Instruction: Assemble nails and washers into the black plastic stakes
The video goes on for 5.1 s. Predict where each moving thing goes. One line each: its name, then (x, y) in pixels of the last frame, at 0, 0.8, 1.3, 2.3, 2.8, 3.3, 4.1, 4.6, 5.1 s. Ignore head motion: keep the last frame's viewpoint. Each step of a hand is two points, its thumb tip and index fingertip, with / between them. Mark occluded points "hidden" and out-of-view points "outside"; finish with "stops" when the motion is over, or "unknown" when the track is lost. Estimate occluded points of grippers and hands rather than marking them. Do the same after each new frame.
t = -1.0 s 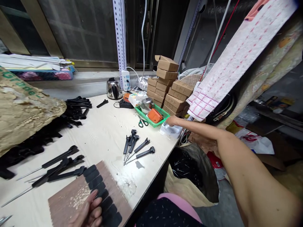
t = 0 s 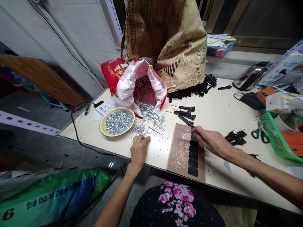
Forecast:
black plastic stake with nail: (195, 131) (185, 140) (194, 139) (208, 145) (208, 150) (208, 159) (229, 150) hidden hidden
black plastic stake with nail: (186, 120) (186, 120) (186, 120) (186, 120) (186, 120) (186, 120) (186, 120) (188, 111) (199, 116)
black plastic stake with nail: (187, 108) (187, 108) (187, 108) (187, 108) (187, 108) (187, 108) (187, 108) (176, 109) (171, 103)
left hand: (149, 140)/(150, 139) (164, 134)/(163, 133) (168, 135)/(167, 134) (183, 137)/(177, 130) (187, 137)/(180, 131) (187, 137)/(181, 131) (186, 139)/(182, 132) (151, 137)/(151, 135) (148, 141)/(148, 140)
right hand: (197, 136)/(192, 132) (175, 137)/(171, 135) (177, 137)/(175, 138) (200, 137)/(196, 136) (206, 145)/(203, 148) (208, 145)/(205, 147) (222, 149)/(222, 148) (179, 113)/(180, 112) (189, 113)/(187, 112)

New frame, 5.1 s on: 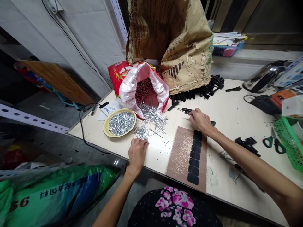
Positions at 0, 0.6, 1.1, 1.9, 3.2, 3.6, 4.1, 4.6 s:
black plastic stake with nail: (203, 119) (186, 144) (193, 143) (190, 144) (193, 145) (197, 145) (217, 144) (216, 147)
left hand: (147, 143)/(148, 143) (157, 135)/(155, 136) (166, 135)/(162, 133) (172, 136)/(171, 133) (183, 137)/(179, 136) (185, 137)/(182, 135) (188, 142)/(182, 132) (186, 141)/(180, 131)
right hand: (192, 117)/(190, 115) (168, 140)/(164, 137) (174, 138)/(171, 137) (179, 138)/(179, 142) (187, 141)/(184, 141) (193, 141)/(190, 141) (208, 143)/(205, 145) (210, 144)/(207, 149)

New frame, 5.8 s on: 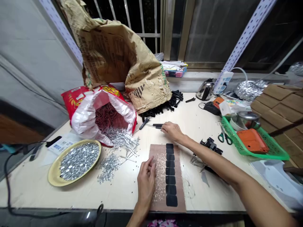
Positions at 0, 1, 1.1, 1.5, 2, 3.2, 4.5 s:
black plastic stake with nail: (162, 127) (168, 139) (166, 143) (155, 164) (159, 163) (164, 163) (170, 160)
left hand: (154, 165)/(153, 157) (112, 182)/(113, 180) (112, 181)/(113, 180) (121, 169)/(122, 170) (127, 167)/(128, 165) (137, 165)/(138, 162) (145, 165)/(145, 168)
right hand: (163, 130)/(164, 131) (161, 138)/(156, 135) (158, 142)/(153, 139) (134, 169)/(131, 167) (139, 166)/(136, 165) (146, 165)/(145, 165) (153, 165)/(153, 165)

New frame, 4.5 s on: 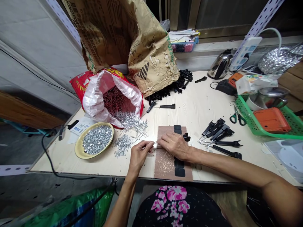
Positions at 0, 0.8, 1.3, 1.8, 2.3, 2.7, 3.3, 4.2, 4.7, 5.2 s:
black plastic stake with nail: (178, 139) (180, 142) (195, 134) (197, 134) (196, 150) (196, 155) hidden hidden hidden hidden
black plastic stake with nail: (168, 107) (168, 107) (168, 107) (168, 107) (168, 107) (168, 107) (165, 106) (176, 130) (161, 144) (168, 142)
left hand: (153, 143)/(154, 146) (159, 143)/(160, 144) (168, 148)/(167, 137) (168, 148)/(167, 137) (169, 148)/(167, 137) (168, 148)/(167, 137) (163, 151)/(165, 139) (126, 154)/(127, 154) (129, 148)/(131, 148) (136, 145)/(135, 143)
right hand: (161, 143)/(161, 144) (166, 143)/(165, 142) (185, 137)/(185, 139) (189, 133)/(188, 139) (184, 147)/(185, 149) (184, 148)/(184, 149) (166, 108)/(167, 108) (158, 132)/(156, 130) (141, 149)/(136, 147) (146, 145)/(143, 144)

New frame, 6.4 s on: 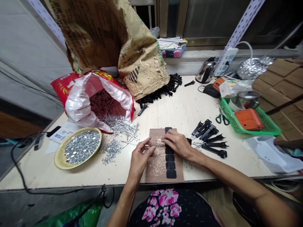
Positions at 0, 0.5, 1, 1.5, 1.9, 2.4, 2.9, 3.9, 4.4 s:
black plastic stake with nail: (179, 141) (189, 135) (188, 141) (200, 143) hidden hidden hidden hidden hidden
black plastic stake with nail: (142, 110) (142, 110) (142, 110) (142, 110) (142, 110) (154, 111) (161, 126) (158, 141) (161, 142)
left hand: (153, 146)/(150, 139) (158, 148)/(154, 139) (157, 146)/(153, 139) (157, 148)/(154, 140) (154, 149)/(154, 142) (117, 156)/(118, 154) (116, 154)/(117, 155) (127, 147)/(127, 145) (133, 146)/(134, 144)
right hand: (164, 139)/(162, 138) (180, 141)/(178, 145) (178, 136)/(176, 140) (189, 143)/(192, 145) (147, 116)/(147, 116) (144, 114)/(143, 115) (146, 128)/(143, 127) (138, 146)/(138, 147) (143, 146)/(142, 145)

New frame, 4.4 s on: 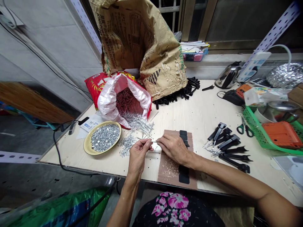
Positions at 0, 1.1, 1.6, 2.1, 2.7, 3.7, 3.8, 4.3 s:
black plastic stake with nail: (176, 143) (205, 140) (204, 156) (207, 159) hidden hidden hidden hidden
black plastic stake: hidden hidden hidden (157, 105) (157, 105) (164, 115) (165, 125) (142, 132)
left hand: (151, 142)/(151, 141) (173, 147)/(169, 140) (172, 146)/(168, 140) (172, 147)/(169, 140) (169, 147)/(168, 142) (164, 140)/(160, 130) (161, 133)/(156, 122) (149, 125)/(151, 125)
right hand: (160, 144)/(158, 143) (195, 145)/(193, 148) (194, 153)/(192, 155) (194, 156)/(193, 159) (189, 122)/(188, 123) (163, 117)/(162, 116) (163, 120)/(160, 122) (161, 105)/(159, 105)

